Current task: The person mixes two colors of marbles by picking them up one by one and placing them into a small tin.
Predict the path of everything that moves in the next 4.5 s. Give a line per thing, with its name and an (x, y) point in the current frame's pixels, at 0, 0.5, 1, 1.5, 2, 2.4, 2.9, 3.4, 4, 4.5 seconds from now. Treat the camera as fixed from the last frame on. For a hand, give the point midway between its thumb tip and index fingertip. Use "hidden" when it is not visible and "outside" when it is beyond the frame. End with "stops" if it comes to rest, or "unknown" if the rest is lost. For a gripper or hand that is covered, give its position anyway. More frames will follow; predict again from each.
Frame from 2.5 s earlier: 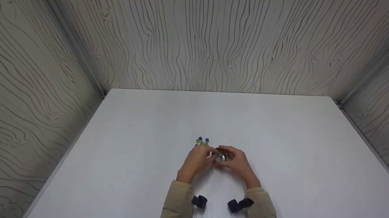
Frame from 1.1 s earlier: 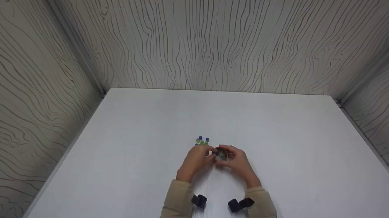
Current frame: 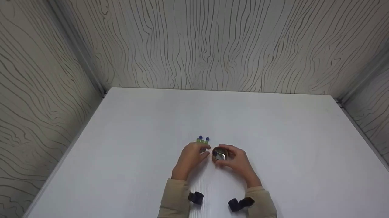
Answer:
left hand: (214, 156) (210, 156) (204, 155) (204, 155) (204, 156) (205, 156) (205, 156) (205, 155) (209, 155) (212, 155)

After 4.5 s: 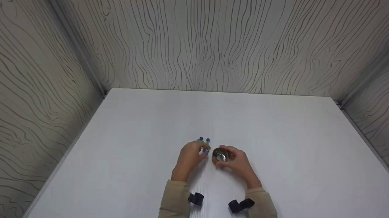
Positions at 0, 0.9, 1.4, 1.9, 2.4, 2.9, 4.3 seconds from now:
blue glass marble: (207, 151) (213, 153) (214, 154) (215, 154) (215, 154) (214, 153) hidden
left hand: (212, 156) (217, 158) (220, 159) (221, 160) (221, 160) (219, 158) (213, 156)

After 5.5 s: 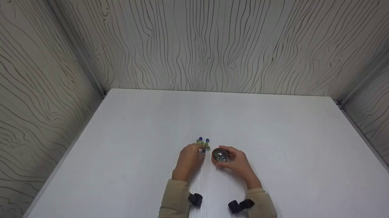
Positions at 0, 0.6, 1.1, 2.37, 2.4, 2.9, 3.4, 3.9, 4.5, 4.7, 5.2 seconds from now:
blue glass marble: (204, 151) (203, 153) (203, 153) (204, 153) (204, 153) (205, 152) (206, 151) (209, 151) (213, 153) stops
left hand: (209, 157) (209, 158) (208, 159) (209, 158) (209, 158) (210, 156) (211, 156) (214, 156) (218, 158) (219, 158) (221, 160)

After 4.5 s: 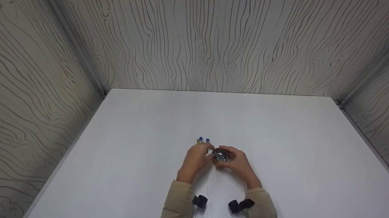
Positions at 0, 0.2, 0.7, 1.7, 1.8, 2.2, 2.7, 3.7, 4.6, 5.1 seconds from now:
left hand: (218, 158) (219, 158) (221, 160) (220, 159) (220, 158) (218, 157) (215, 155) (204, 150) stops

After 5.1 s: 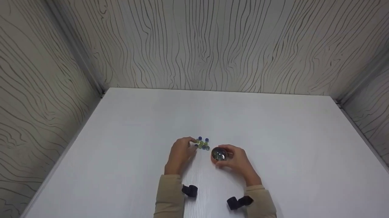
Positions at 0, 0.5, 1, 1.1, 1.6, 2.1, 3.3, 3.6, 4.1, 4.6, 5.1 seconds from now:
blue glass marble: (196, 145) (196, 145) (196, 146) (196, 146) (195, 146) (195, 146) (202, 145) (206, 147) (210, 149) (213, 150) (215, 151)
left hand: (201, 150) (201, 151) (202, 151) (202, 151) (201, 152) (201, 151) (207, 151) (211, 152) (215, 154) (217, 154) (219, 155)

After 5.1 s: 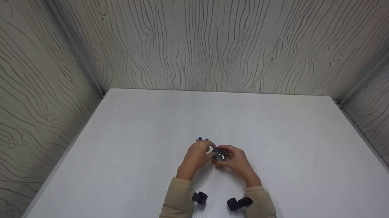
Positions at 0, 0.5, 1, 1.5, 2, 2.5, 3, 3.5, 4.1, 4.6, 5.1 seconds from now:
left hand: (219, 156) (220, 158) (221, 159) (221, 159) (220, 157) (218, 156) (216, 155) (211, 154) (206, 153) stops

